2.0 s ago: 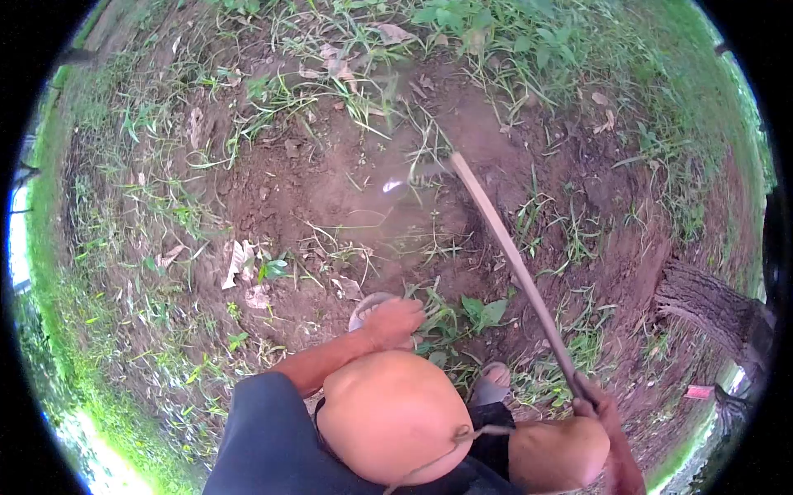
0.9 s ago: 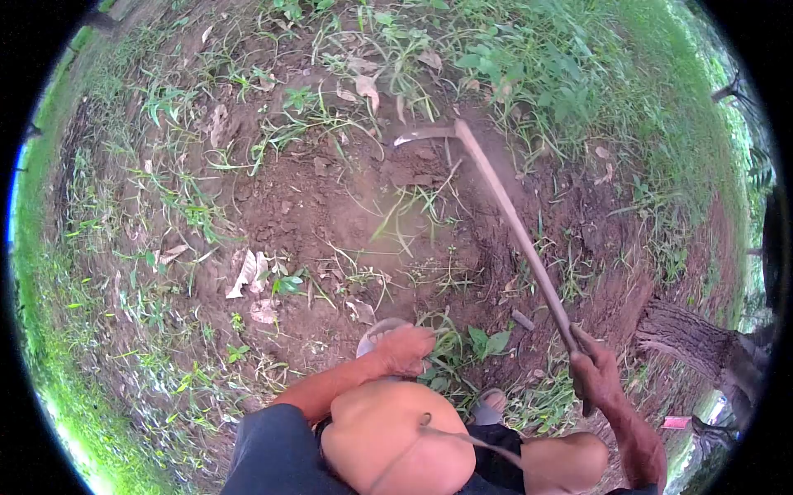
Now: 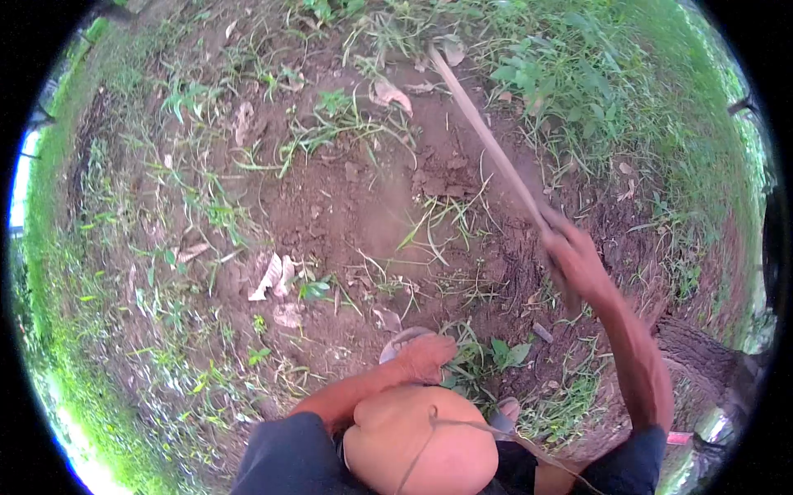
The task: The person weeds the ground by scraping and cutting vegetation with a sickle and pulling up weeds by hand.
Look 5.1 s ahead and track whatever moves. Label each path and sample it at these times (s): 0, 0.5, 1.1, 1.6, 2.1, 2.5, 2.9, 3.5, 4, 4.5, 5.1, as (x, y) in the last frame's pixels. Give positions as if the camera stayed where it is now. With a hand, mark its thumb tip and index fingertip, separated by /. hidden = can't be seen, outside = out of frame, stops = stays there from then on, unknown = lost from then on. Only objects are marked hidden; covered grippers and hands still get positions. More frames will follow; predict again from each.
long wooden-handled sickle: (496, 148) (450, 151) (455, 198) (418, 164) (480, 128) (500, 266) (555, 255) (552, 260) (561, 267) (589, 287) (603, 309)
small clump of grass: hidden hidden hidden hidden (414, 44) (391, 214) (437, 211) (436, 275) (406, 308) (420, 366) (390, 313)
left hand: (447, 375)/(447, 357) (442, 374)/(446, 357) (448, 374)/(455, 356) (446, 376)/(450, 356) (447, 373)/(448, 354) (372, 253)/(367, 232) (449, 174)/(427, 147) (417, 291)/(440, 267) (390, 343)/(409, 322) (479, 479)/(448, 463) (373, 334)/(377, 311)
right hand: (547, 236)/(543, 207) (508, 243)/(509, 214) (523, 314)/(524, 282) (471, 249)/(473, 216) (482, 189)/(489, 179) (568, 383)/(574, 369) (547, 370)/(552, 375) (533, 368)/(534, 371) (542, 388)/(546, 392) (547, 428)/(544, 435) (586, 393)/(574, 409)

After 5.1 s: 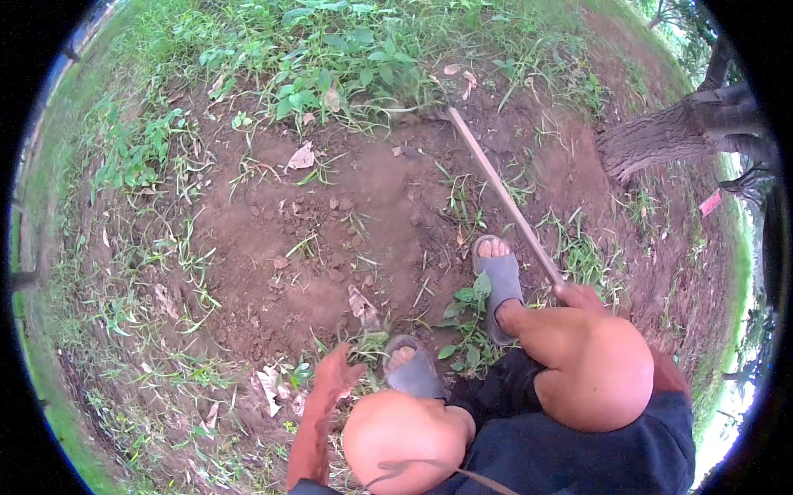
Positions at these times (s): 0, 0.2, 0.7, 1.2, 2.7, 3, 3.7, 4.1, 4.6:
long wooden-handled sickle: (506, 198) (522, 188) (534, 172) (525, 149) (512, 135) (501, 80) (513, 101) (514, 181) (537, 188)
bunch of leafy weeds and grass: hidden hidden hidden hidden hidden hidden (492, 47) (492, 47) (470, 66)
left hand: (365, 370)/(354, 351) (366, 372)/(353, 352) (365, 370)/(351, 353) (364, 362)/(349, 351) (397, 344)/(377, 333) (404, 321)/(382, 310) (486, 248)/(462, 232) (478, 155)/(472, 128) (444, 93)/(461, 76)
right hand: (557, 274)/(563, 293) (567, 274)/(575, 295) (578, 238)/(570, 224) (553, 193)/(548, 175) (547, 205)/(549, 200) (513, 125)/(517, 122) (542, 163)/(543, 157) (569, 266)/(570, 262) (534, 285)/(539, 290)

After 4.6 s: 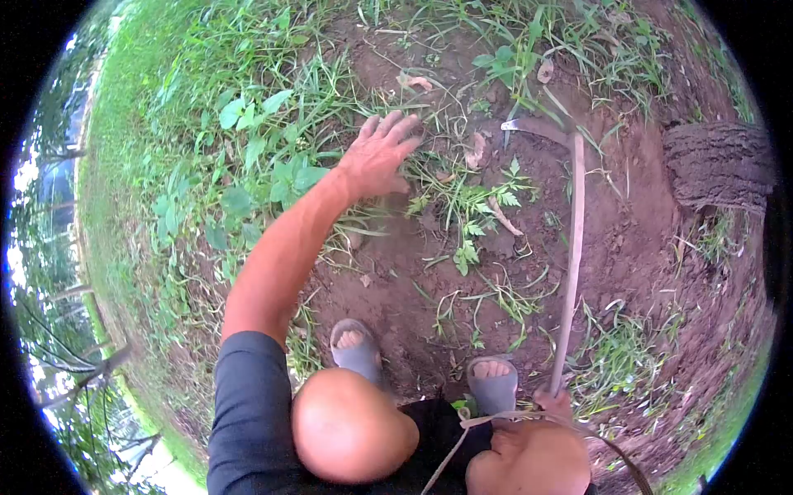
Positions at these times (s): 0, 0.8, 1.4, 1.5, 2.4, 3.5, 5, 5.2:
long wooden-handled sickle: (575, 241) (426, 143) (420, 169) (442, 209) (506, 296) (382, 131) (422, 232) (368, 196)
bunch of leafy weeds and grass: (396, 173) (306, 172) (293, 163) (277, 188) (290, 269) (249, 228) (245, 271) (245, 280)
left hand: (401, 175)/(418, 134) (327, 145)/(341, 107) (295, 157)/(289, 156) (290, 198)/(288, 191) (295, 285)/(301, 275) (266, 214)/(265, 203) (261, 248)/(256, 235) (260, 253)/(257, 248)
right hand: (539, 394)/(547, 393) (450, 238)/(468, 241) (454, 276)/(472, 277) (488, 334)/(504, 330) (520, 434)/(526, 443) (409, 243)/(431, 250) (491, 357)/(510, 345) (428, 311)/(448, 302)

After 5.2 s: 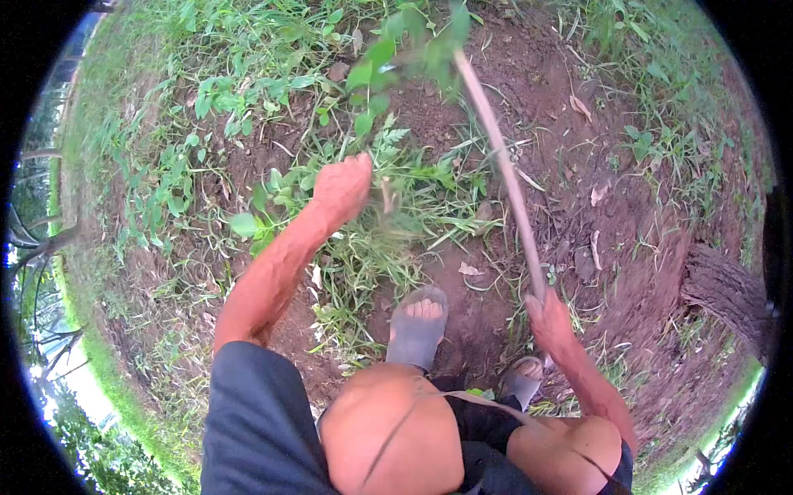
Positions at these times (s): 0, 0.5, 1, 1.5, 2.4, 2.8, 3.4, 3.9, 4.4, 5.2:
long wooden-handled sickle: (511, 179) (505, 202) (458, 242) (499, 222) (487, 252) (500, 200) (465, 177) (508, 236) (484, 251) (499, 168)
bunch of leafy weeds and grass: (378, 210) (368, 269) (350, 230) (394, 253) (381, 251) (347, 244) (344, 241) (343, 239) (337, 164) (386, 222)
left hand: (357, 177)/(356, 169) (345, 294)/(344, 287) (322, 193)/(303, 158) (368, 270)/(365, 257) (352, 240)/(360, 224) (305, 238)/(300, 223) (312, 239)/(300, 230) (309, 235)/(298, 225) (310, 140)/(320, 97) (367, 261)/(344, 220)
right hand: (532, 307)/(544, 304) (545, 336)/(557, 330) (527, 358)/(540, 346) (541, 351)/(553, 343) (539, 360)/(549, 352) (559, 331)/(567, 331) (548, 307)/(561, 303) (573, 351)/(586, 347) (527, 383)/(539, 383) (529, 311)/(533, 308)

